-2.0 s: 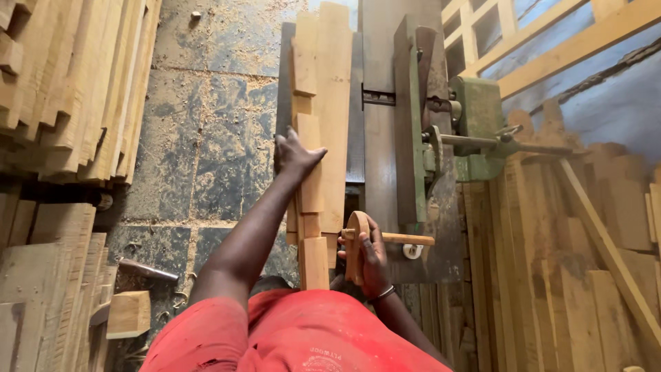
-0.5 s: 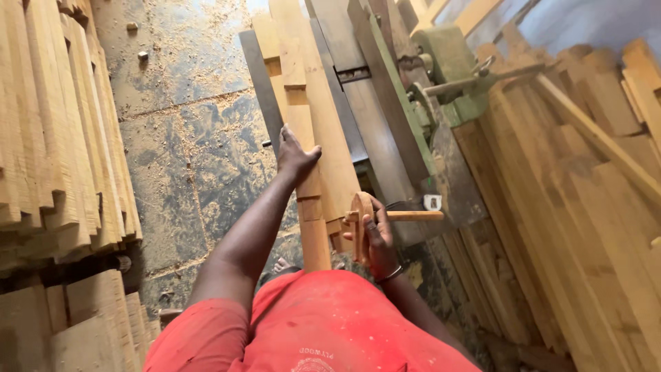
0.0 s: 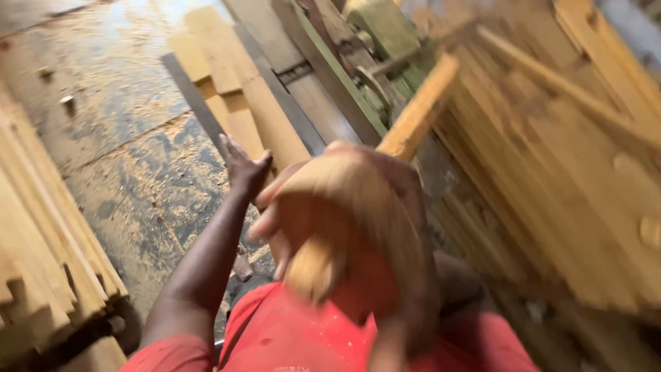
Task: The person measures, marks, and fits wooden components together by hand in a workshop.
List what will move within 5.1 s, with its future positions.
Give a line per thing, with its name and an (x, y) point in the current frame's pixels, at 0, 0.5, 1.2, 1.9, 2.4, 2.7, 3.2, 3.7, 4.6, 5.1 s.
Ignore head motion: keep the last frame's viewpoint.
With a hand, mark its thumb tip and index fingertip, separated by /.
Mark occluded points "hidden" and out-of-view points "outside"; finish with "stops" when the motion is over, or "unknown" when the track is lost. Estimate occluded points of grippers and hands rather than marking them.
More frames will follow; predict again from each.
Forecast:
wooden marking gauge: (351, 217) (240, 185) (345, 258) (340, 245) (275, 245) (234, 241) (239, 216) (206, 210) (199, 185) (220, 183)
long notched wooden rail: (244, 129) (228, 125) (230, 108) (281, 75) (328, 136) (321, 133) (318, 150) (310, 144) (307, 135) (310, 134)
left hand: (270, 151)/(221, 135) (243, 127)/(196, 97) (245, 110)/(193, 86) (289, 91)/(273, 58) (325, 151)/(335, 119) (307, 146)/(322, 111) (233, 188)/(227, 186) (235, 179)/(237, 180) (240, 164)/(240, 167) (244, 164)/(242, 162)
right hand: (359, 299)/(321, 190) (197, 184)/(220, 129) (345, 247)/(362, 244) (344, 231)/(363, 231) (273, 232)/(298, 249) (235, 232)/(262, 242) (252, 221)/(259, 208) (202, 203)/(238, 204) (202, 178)/(228, 178) (233, 177)/(246, 173)

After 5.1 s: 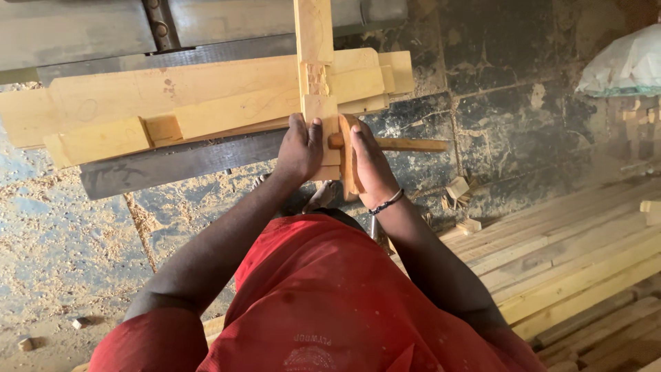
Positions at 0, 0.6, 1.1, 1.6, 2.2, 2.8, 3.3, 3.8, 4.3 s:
wooden marking gauge: (349, 148) (344, 128) (353, 162) (356, 171) (375, 128) (381, 122) (427, 143) (438, 57) (457, 39)
long notched wooden rail: (313, 23) (310, 35) (317, 52) (318, 55) (342, 8) outside outside outside outside
left hand: (317, 121)/(304, 125) (318, 146)/(305, 151) (325, 152)/(297, 139) (316, 73)/(308, 86) (332, 51)/(327, 58) (331, 28)/(321, 30) outside outside outside
right hand: (357, 129)/(341, 118) (353, 109)/(335, 103) (362, 147)/(348, 131) (363, 163)/(356, 138) (386, 124)/(386, 80) (387, 125)/(387, 75) (440, 158)/(443, 80) (467, 38)/outside (494, 29)/outside

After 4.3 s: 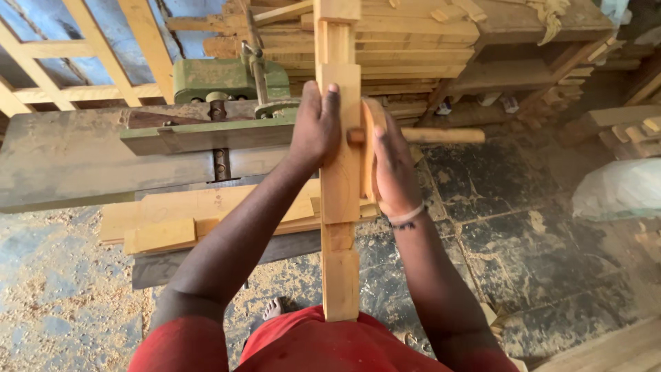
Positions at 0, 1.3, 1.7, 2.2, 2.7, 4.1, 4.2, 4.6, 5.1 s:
wooden marking gauge: (373, 141) (494, 67) (484, 60) (443, 105) (406, 153) (402, 141) (403, 142) (405, 152) (426, 116)
long notched wooden rail: (343, 129) (429, 115) (396, 95) (384, 156) (373, 198) (370, 193) (373, 196) (372, 204) (385, 206)
left hand: (331, 88)/(330, 93) (453, 32)/(446, 9) outside (404, 50)/(404, 18) (370, 113)/(356, 71) (366, 114)/(343, 74) (365, 115)/(343, 74) (367, 124)/(344, 84) (381, 123)/(365, 82)
right hand: (381, 132)/(366, 107) (531, 48)/(503, 21) (530, 42)/(502, 4) (468, 106)/(465, 59) (415, 155)/(406, 121) (411, 140)/(401, 106) (415, 136)/(400, 100) (416, 153)/(402, 115) (449, 113)/(434, 74)

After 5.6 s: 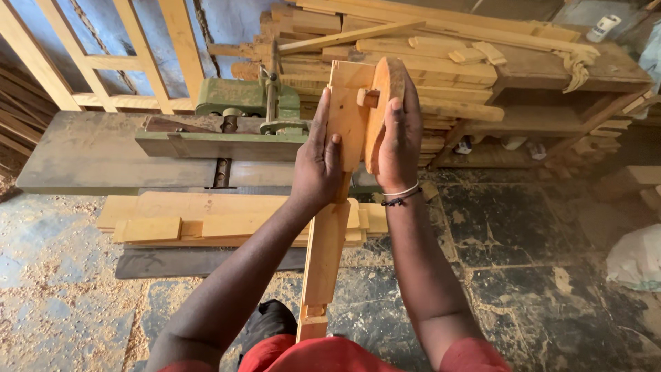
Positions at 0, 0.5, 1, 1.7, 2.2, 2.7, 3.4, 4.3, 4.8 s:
wooden marking gauge: (384, 107) (363, 177) (394, 102) (380, 147) (373, 195) (411, 209) (357, 225) (363, 227) (405, 122)
long notched wooden rail: (332, 214) (326, 212) (337, 216) (334, 218) (334, 208) (366, 209) (308, 195) (339, 195) (347, 208)
left hand: (336, 135)/(323, 94) (327, 134)/(313, 93) (345, 138)/(330, 96) (339, 142)/(322, 99) (344, 193)/(328, 181) (351, 256)/(336, 245) (307, 223)/(312, 212) (356, 109)/(321, 66) (360, 120)/(338, 68)
right hand: (399, 104)/(396, 70) (371, 182)/(368, 143) (410, 102)/(408, 65) (389, 153)/(386, 112) (395, 192)/(374, 174) (435, 202)/(419, 189) (374, 224)/(352, 203) (348, 244)/(358, 202) (429, 118)/(418, 87)

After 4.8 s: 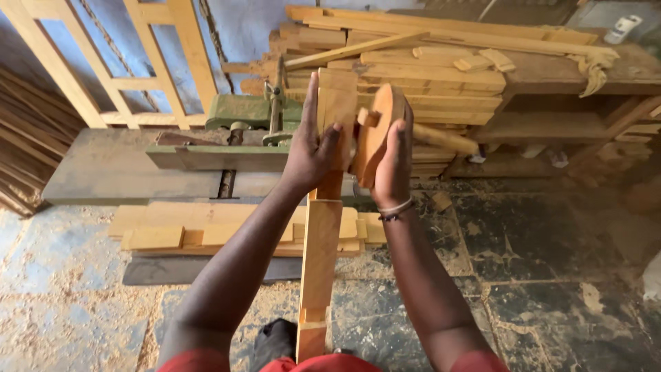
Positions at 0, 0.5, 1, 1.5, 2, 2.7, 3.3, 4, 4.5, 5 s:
wooden marking gauge: (381, 128) (372, 115) (377, 116) (370, 151) (350, 185) (330, 200) (302, 277) (313, 289) (320, 240) (325, 228)
long notched wooden rail: (325, 214) (323, 226) (327, 226) (324, 221) (318, 219) (309, 214) (273, 209) (278, 196) (292, 183) (298, 179)
left hand: (337, 127)/(311, 78) (338, 141)/(311, 90) (344, 142)/(316, 90) (337, 139)/(318, 94) (327, 134)/(302, 92) (301, 177)/(299, 181) (259, 180)/(259, 184) (288, 275)/(285, 268) (301, 229)/(292, 210) (305, 229)/(290, 209)
right hand: (402, 123)/(395, 94) (387, 107)/(385, 76) (392, 110)/(390, 78) (378, 156)/(378, 123) (355, 186)/(354, 158) (334, 200)/(335, 176) (303, 280)/(305, 258) (314, 286)/(315, 268) (320, 226)/(316, 218) (326, 215)/(320, 211)

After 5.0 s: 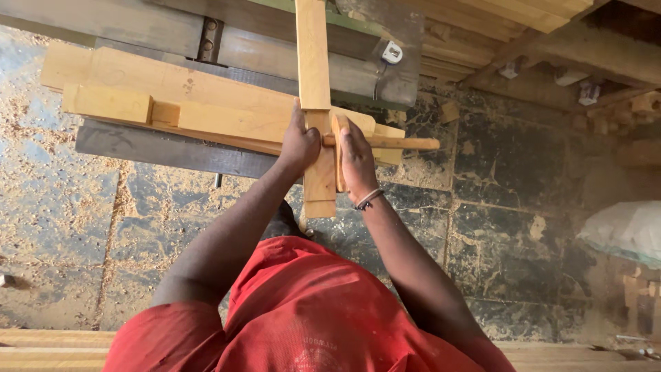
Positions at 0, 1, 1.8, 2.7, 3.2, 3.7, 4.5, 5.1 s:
wooden marking gauge: (340, 146) (352, 175) (343, 158) (344, 144) (361, 210) (347, 193) (247, 91) (341, 140)
long notched wooden rail: (313, 62) (324, 71) (316, 68) (316, 59) (311, 41) (87, 6) outside outside
left hand: (311, 134)/(296, 101) (319, 140)/(308, 104) (313, 138)/(297, 104) (316, 125)/(303, 92) (309, 102)/(303, 69) (105, 56)/(87, 32) outside (173, 129)/(157, 84)
right hand: (346, 131)/(337, 121) (353, 164)/(347, 150) (347, 143)/(336, 134) (350, 126)/(341, 118) (380, 199)/(364, 180) (364, 180)/(346, 169) (241, 76)/(260, 64) (344, 132)/(341, 108)

